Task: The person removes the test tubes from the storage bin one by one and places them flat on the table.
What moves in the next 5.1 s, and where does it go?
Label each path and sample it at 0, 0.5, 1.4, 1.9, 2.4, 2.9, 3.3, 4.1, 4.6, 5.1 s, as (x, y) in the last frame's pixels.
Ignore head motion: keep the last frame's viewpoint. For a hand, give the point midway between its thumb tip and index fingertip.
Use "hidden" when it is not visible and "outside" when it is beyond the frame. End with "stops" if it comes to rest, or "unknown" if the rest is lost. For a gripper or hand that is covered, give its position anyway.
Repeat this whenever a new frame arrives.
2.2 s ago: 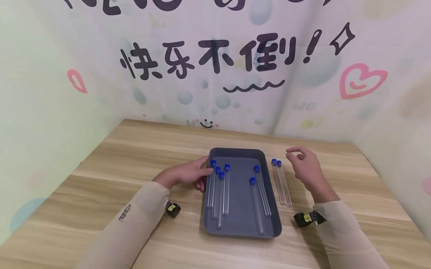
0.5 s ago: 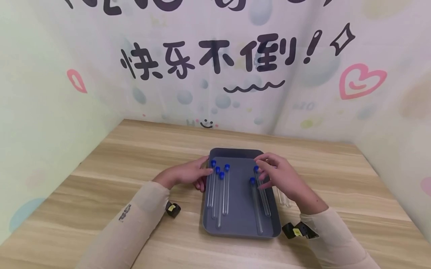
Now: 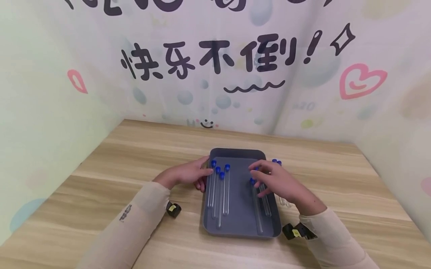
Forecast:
right hand: (250, 171) (243, 163) (229, 163) (229, 165) (229, 167) (229, 168) (229, 169) (227, 170) stops

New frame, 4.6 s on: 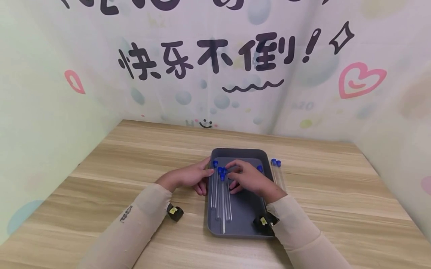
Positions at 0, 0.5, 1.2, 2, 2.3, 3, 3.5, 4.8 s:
right hand: (225, 171) (225, 172) (222, 176) (219, 176) (218, 176) (219, 173) (220, 173) (224, 173)

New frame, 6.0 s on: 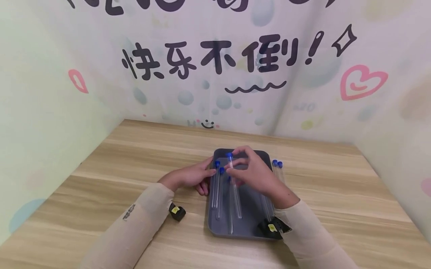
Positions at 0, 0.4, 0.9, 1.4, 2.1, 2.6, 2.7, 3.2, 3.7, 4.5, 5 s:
clear test tube with blue cap: (235, 186) (247, 186) (262, 181) (282, 183) (294, 183) (293, 184) (293, 184) (294, 186) (294, 188) stops
right hand: (229, 162) (240, 159) (258, 151) (275, 155) (290, 161) (290, 165) (291, 165) (289, 168) (288, 171) (288, 175) (288, 175)

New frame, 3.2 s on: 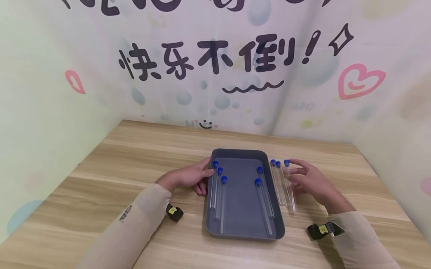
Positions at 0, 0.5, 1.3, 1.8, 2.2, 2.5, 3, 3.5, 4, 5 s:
right hand: (287, 168) (286, 171) (286, 174) (286, 175) (286, 175) (288, 171) (287, 166) (281, 159) (263, 154) (231, 153)

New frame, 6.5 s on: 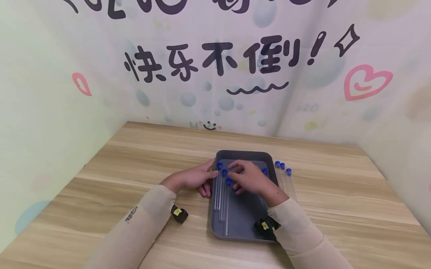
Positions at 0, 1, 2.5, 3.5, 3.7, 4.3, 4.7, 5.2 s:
clear test tube with blue cap: (228, 208) (228, 208) (227, 207) (227, 207) (227, 207) (228, 205) (228, 202) (231, 199)
right hand: (227, 171) (228, 175) (225, 179) (224, 180) (224, 180) (225, 181) (226, 176) (228, 174)

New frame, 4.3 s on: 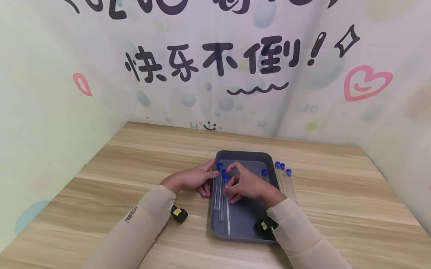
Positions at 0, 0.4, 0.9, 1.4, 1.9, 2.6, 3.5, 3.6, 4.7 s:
clear test tube with blue cap: (228, 205) (228, 202) (231, 199) (233, 198) (232, 193) (233, 183) (268, 179) (273, 181) (292, 182)
right hand: (225, 181) (226, 177) (228, 174) (229, 172) (229, 167) (232, 159) (264, 153) (268, 154) (289, 161)

